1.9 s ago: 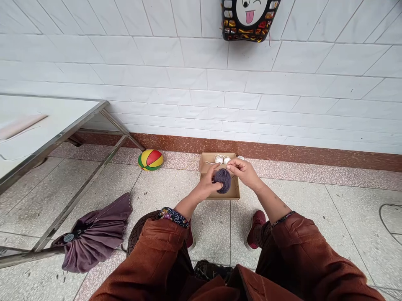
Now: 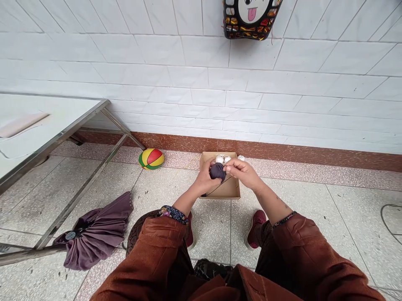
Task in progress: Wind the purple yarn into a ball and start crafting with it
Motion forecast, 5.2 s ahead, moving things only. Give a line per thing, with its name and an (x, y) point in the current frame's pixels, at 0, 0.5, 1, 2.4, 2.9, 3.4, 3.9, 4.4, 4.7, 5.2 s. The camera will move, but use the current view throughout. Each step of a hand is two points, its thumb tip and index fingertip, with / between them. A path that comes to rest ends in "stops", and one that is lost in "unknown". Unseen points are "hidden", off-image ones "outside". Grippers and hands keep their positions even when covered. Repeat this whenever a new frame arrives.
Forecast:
large purple yarn ball: (217, 172) (218, 179) (215, 175) (202, 164) (228, 185) (208, 167) (224, 170) (224, 172) (219, 163) (213, 158)
left hand: (222, 181)/(218, 158) (218, 188)/(221, 166) (213, 176)/(217, 162) (205, 164)/(202, 156) (228, 191)/(229, 166) (211, 165)/(208, 162) (224, 171)/(225, 154) (222, 170)/(228, 156) (216, 165)/(220, 149) (216, 162)/(214, 148)

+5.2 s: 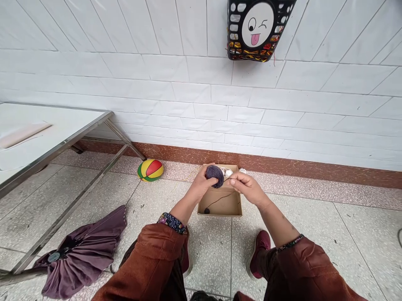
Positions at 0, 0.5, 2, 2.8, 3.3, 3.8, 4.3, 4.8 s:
large purple yarn ball: (214, 176) (223, 180) (222, 183) (215, 175) (229, 183) (218, 178) (223, 176) (223, 184)
left hand: (218, 180)/(216, 164) (222, 184)/(224, 169) (224, 189)/(222, 176) (218, 178)/(215, 169) (224, 183)/(229, 168) (221, 182)/(219, 169) (219, 178)/(223, 165) (225, 186)/(226, 175)
right hand: (229, 181)/(228, 186) (230, 175)/(231, 182) (237, 172)/(234, 178) (225, 185)/(226, 191) (231, 178)/(231, 183) (229, 181)/(228, 185) (227, 182)/(227, 187) (231, 180)/(231, 183)

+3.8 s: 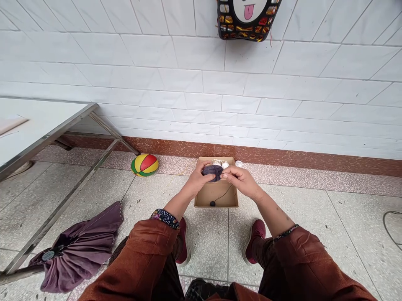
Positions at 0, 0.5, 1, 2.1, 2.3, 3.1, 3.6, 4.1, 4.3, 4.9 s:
large purple yarn ball: (212, 172) (217, 170) (217, 178) (212, 171) (219, 180) (212, 169) (220, 181) (219, 178) (213, 170) (220, 183)
left hand: (215, 176)/(213, 163) (213, 172)/(217, 159) (219, 180)/(221, 169) (215, 172)/(214, 165) (221, 183)/(221, 168) (212, 170)/(213, 165) (221, 186)/(225, 173) (214, 180)/(222, 166) (210, 173)/(214, 164) (222, 185)/(225, 172)
right hand: (223, 175)/(222, 179) (221, 176)/(221, 180) (225, 174)/(225, 177) (219, 182)/(219, 185) (224, 172)/(223, 175) (219, 183)/(218, 187) (225, 172)/(223, 174) (227, 173)/(227, 177) (226, 175)/(225, 178) (226, 173)/(224, 176)

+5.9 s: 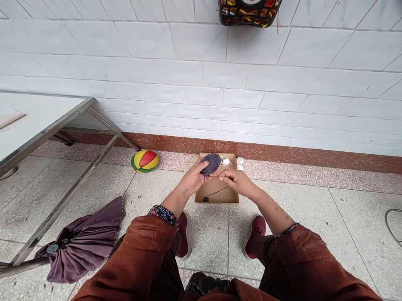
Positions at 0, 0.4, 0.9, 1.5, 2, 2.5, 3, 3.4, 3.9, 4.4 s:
large purple yarn ball: (210, 164) (223, 184) (211, 167) (221, 179) (211, 165) (222, 188) (211, 168) (219, 180) (217, 174) (208, 165)
left hand: (210, 163)/(212, 160) (224, 187)/(228, 170) (210, 166)/(213, 161) (218, 182)/(224, 163) (210, 168)/(212, 159) (222, 192)/(226, 168) (212, 173)/(215, 161) (220, 185)/(220, 161) (212, 179)/(222, 162) (211, 166)/(208, 157)
right hand: (219, 178)/(219, 181) (227, 168)/(226, 171) (218, 180)/(218, 185) (226, 169)/(226, 174) (220, 176)/(220, 180) (231, 163)/(231, 167) (220, 178)/(221, 182) (224, 172)/(224, 177) (226, 172)/(226, 178) (219, 184)/(220, 189)

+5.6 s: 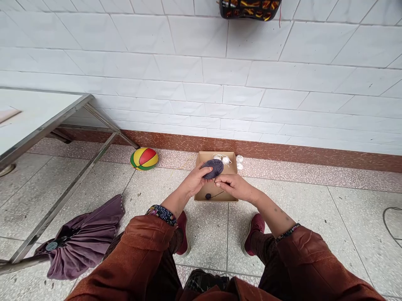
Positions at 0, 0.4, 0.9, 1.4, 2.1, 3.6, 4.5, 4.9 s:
large purple yarn ball: (212, 169) (223, 183) (211, 166) (211, 166) (211, 165) (218, 178) (212, 171) (224, 188)
left hand: (212, 169)/(214, 164) (222, 184)/(227, 169) (210, 169)/(213, 162) unknown
right hand: (217, 184)/(217, 189) (226, 168)/(226, 173) (223, 174)/(221, 178) (227, 169)/(227, 173) (222, 176)/(224, 181) (229, 168)/(227, 171) (223, 177)/(222, 181) (230, 168)/(229, 171)

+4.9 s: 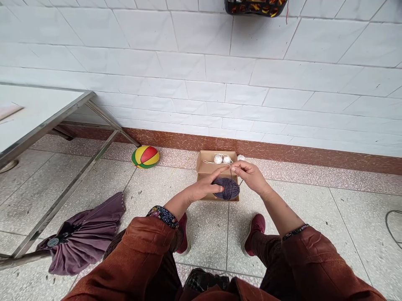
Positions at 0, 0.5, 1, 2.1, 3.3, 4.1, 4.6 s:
large purple yarn ball: (225, 188) (220, 174) (220, 177) (221, 178) (224, 182) (215, 168) (225, 185)
left hand: (225, 189)/(230, 169) (219, 177)/(223, 162) (223, 184)/(222, 164) (222, 184)/(223, 166) (223, 188)/(225, 166) (215, 173)/(216, 161) (223, 191)/(228, 168)
right hand: (232, 168)/(231, 171) (228, 174)/(228, 178) (226, 176)/(225, 181) (229, 172)/(228, 175) (231, 169)/(231, 173) (223, 183)/(223, 187) (233, 167)/(232, 171)

